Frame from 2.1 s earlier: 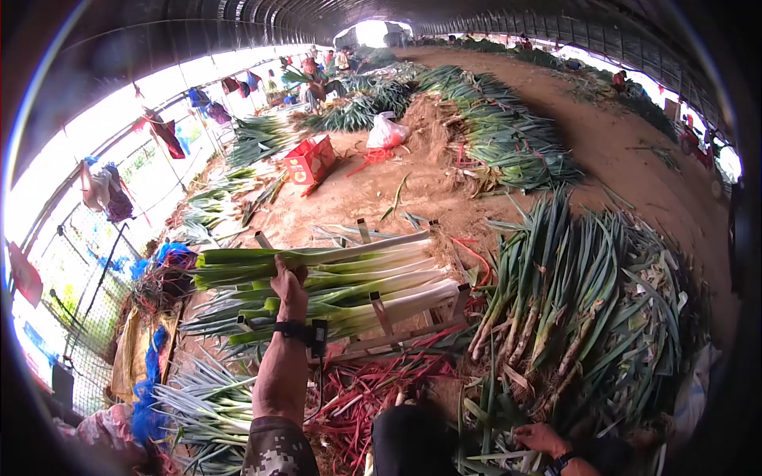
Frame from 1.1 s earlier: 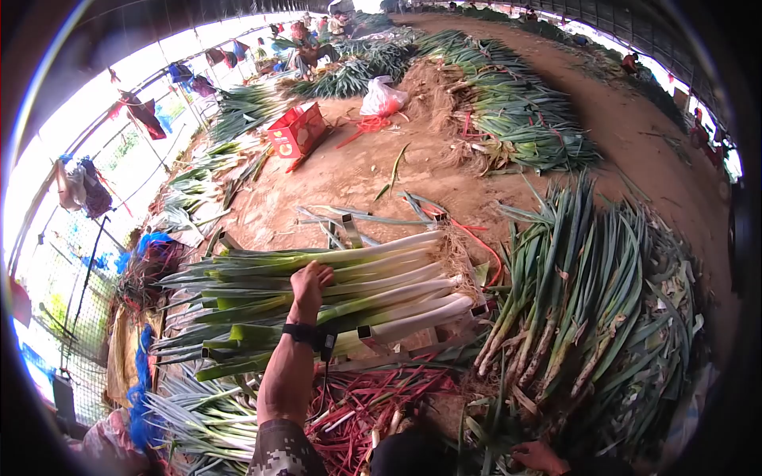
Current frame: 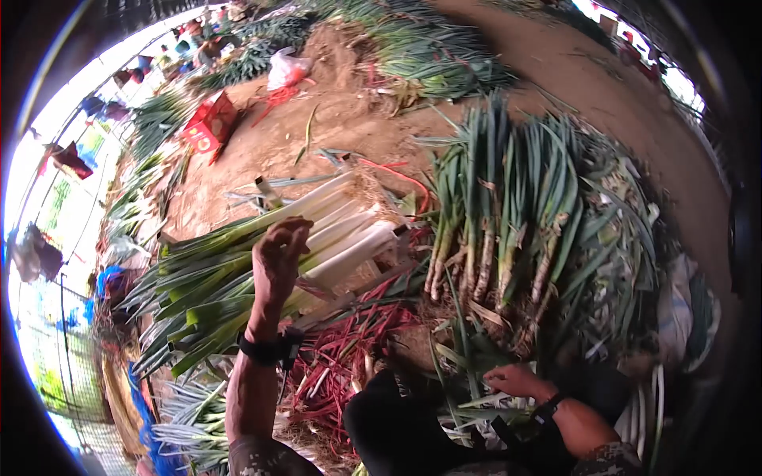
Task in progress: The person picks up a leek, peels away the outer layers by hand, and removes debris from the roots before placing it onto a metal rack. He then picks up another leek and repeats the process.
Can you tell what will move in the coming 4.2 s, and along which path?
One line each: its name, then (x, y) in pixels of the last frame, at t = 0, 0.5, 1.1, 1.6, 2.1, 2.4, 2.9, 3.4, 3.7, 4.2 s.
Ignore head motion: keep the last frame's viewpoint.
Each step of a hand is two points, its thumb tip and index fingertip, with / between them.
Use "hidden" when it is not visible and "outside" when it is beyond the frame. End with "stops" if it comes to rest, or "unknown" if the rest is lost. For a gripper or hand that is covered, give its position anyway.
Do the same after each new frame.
large leek with long green leaves: (555, 232) (555, 232) (555, 232) (555, 232) (555, 232) (555, 226) (561, 217) (612, 197) (595, 235) (568, 259)
left hand: (306, 231)/(307, 248) (481, 255)/(485, 218) (543, 336)/(537, 321) (549, 337)/(546, 334) (545, 297)/(539, 290) (555, 296)/(540, 291) (540, 301)/(544, 290) (599, 376)/(594, 344) (546, 408)/(545, 376) (578, 291)/(575, 284)
right hand: (490, 383)/(486, 378) (536, 358)/(529, 348) (598, 380)/(590, 377) (591, 377)/(586, 373) (596, 376)/(591, 370) (603, 367)/(595, 359) (616, 363)/(601, 358) (628, 321)/(608, 312) (625, 276)/(601, 264) (616, 304)/(600, 283)

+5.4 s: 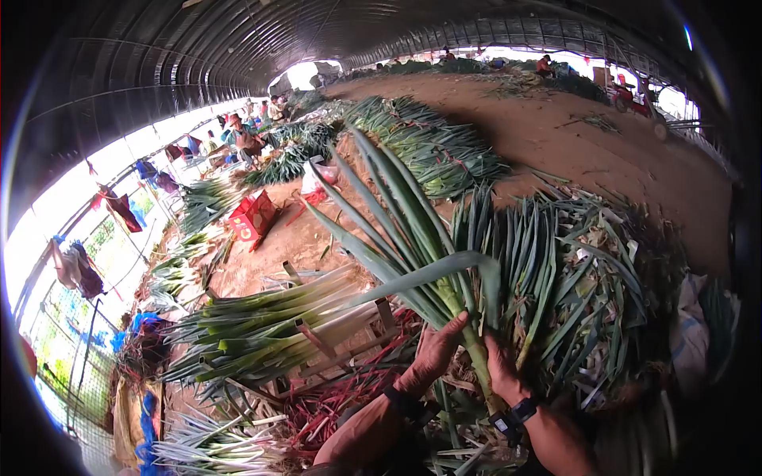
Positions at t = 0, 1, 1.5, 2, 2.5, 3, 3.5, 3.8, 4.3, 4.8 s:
large leek with long green leaves: (452, 303) (336, 308) (342, 302) (344, 306) (321, 315) (321, 311) (322, 311) (302, 307) (334, 311) (351, 313)
left hand: (462, 315)/(469, 310) (356, 309)/(391, 301) (363, 305)/(382, 296) (385, 313)/(398, 301) (367, 310)/(373, 301) (344, 303)/(360, 299) (341, 303)/(367, 295) (317, 301)/(342, 293) (349, 310)/(377, 292) (374, 315)/(392, 308)
right hand: (488, 333)/(477, 337) (417, 359)/(413, 350) (454, 412)/(453, 405) (409, 353)/(419, 340) (410, 361)/(408, 356) (446, 439)/(451, 433) (416, 360)/(419, 351) (493, 424)/(494, 420) (398, 350)/(408, 352) (414, 357)/(415, 351)

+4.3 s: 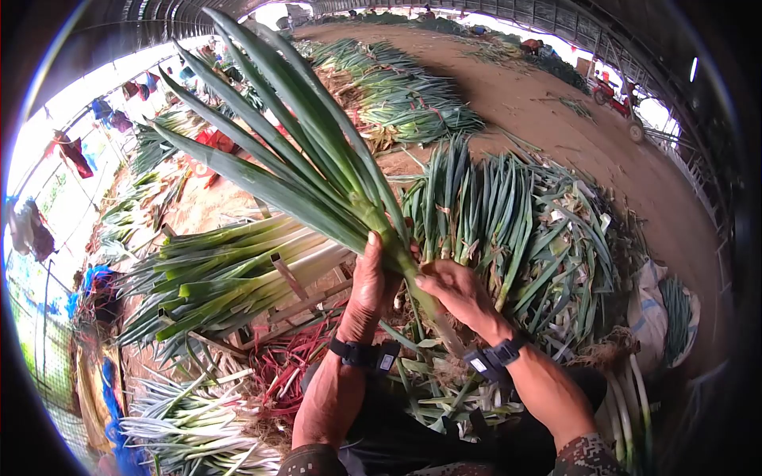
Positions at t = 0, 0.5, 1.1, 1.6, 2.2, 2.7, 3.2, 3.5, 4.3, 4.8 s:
large leek with long green leaves: (379, 226) (397, 230) (374, 223) (372, 231) (372, 228) (341, 234) (340, 242) (322, 244) (311, 238) (323, 239)
left hand: (370, 233)/(395, 216) (396, 241)/(410, 236) (378, 233)/(392, 228) (376, 234)/(382, 224) (375, 227)/(379, 220) (347, 223)/(347, 221) (348, 227)/(344, 225) (321, 229)/(322, 233) (297, 230)/(313, 226) (296, 234)/(321, 223)
right hand: (422, 283)/(426, 286) (430, 293)/(427, 287) (436, 327)/(434, 317) (419, 301)/(427, 273) (424, 296)/(425, 284) (433, 367)/(436, 360) (450, 386)/(464, 370) (455, 396)/(465, 395) (497, 398)/(499, 374) (476, 316)/(481, 306)

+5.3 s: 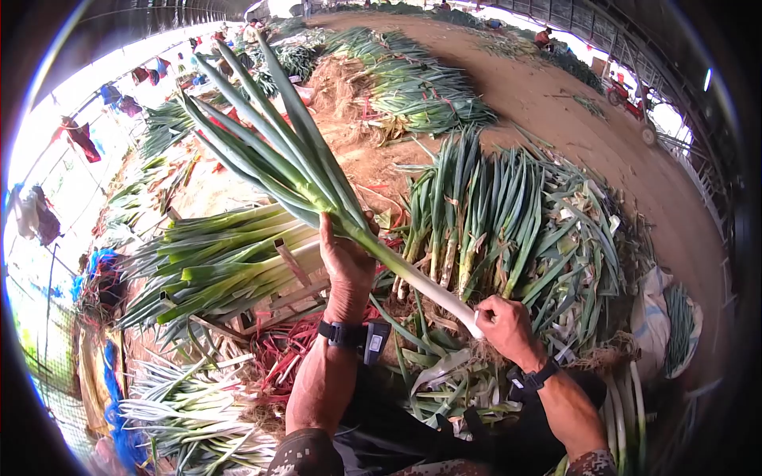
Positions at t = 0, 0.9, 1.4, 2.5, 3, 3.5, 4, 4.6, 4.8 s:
large leek with long green leaves: (336, 218) (390, 229) (379, 227) (349, 219) (346, 221) (320, 237) (316, 240) stops
left hand: (323, 214)/(346, 207) (358, 218)/(386, 199) (374, 218)/(388, 214) (352, 212)/(355, 211) (330, 219)/(351, 209) (303, 215)/(319, 200) (301, 212)/(317, 192) (279, 222)/(300, 215) (279, 226)/(304, 220)
right hand: (482, 313)/(486, 309) (445, 285)/(451, 281) (447, 295)/(453, 290) (450, 304)/(455, 295) (459, 298)/(458, 299) (504, 315)/(498, 315) (491, 349)/(491, 347) (458, 341)/(459, 323) (464, 314)/(456, 313)

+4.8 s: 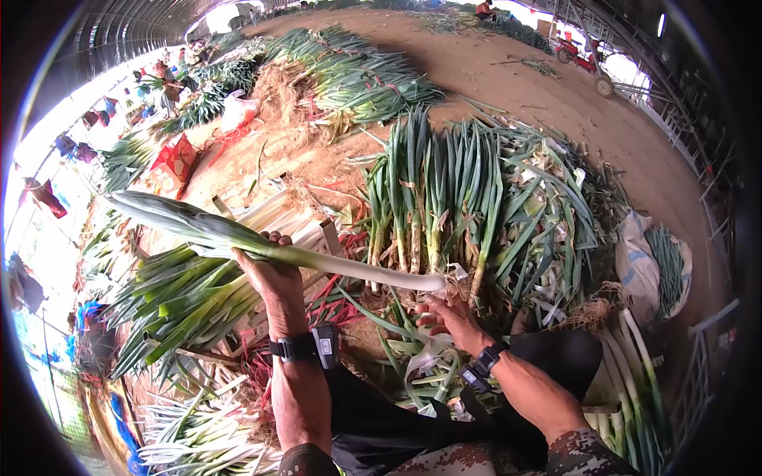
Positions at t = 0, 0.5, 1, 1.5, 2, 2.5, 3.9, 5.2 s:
large leek with long green leaves: (264, 249) (268, 256) (274, 269) (266, 270) (264, 245) (290, 231) (425, 235) (493, 263)
left hand: (230, 245)/(253, 234) (238, 236)/(258, 212) (246, 237)/(268, 204) (243, 238)/(265, 205) (242, 236)/(267, 216) (269, 228)/(282, 207) (436, 279)/(448, 267) (450, 306)/(449, 293)
right hand: (432, 297)/(426, 297) (472, 350)/(474, 336) (467, 304)/(473, 310) (425, 320)/(422, 302) (407, 312)/(407, 280) (405, 310)/(409, 298) (541, 193)/(503, 182) (481, 302)/(456, 234)

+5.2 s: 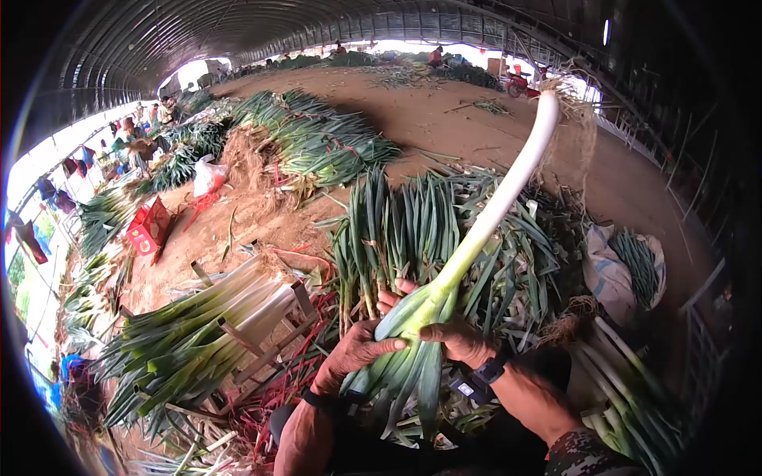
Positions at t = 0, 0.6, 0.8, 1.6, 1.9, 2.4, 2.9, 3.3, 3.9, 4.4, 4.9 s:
large leek with long green leaves: (433, 302) (552, 165) (612, 116) (665, 389) (660, 390) (654, 386) hidden hidden hidden hidden hidden
leek with trimmed leaves: hidden hidden hidden hidden hidden hidden hidden outside (327, 475) (268, 422) (385, 261)
left hand: (405, 342)/(405, 334) (377, 327)/(366, 321) (386, 331)/(379, 323) (405, 342)/(395, 338) (402, 346)/(396, 345) (399, 349)/(393, 342) (274, 347)/(279, 342) (323, 474)/outside outside (303, 405)/(299, 390) (369, 304)/(368, 301)
right hand: (423, 334)/(400, 283) (539, 165)/(530, 141) (604, 117)/(587, 94) (657, 389)/(662, 372) (647, 397)/(654, 379) (641, 390)/(639, 389) (536, 328)/(529, 313) (460, 362)/(457, 353) (456, 373)/(452, 366) (408, 375)/(396, 356) (432, 324)/(433, 318)

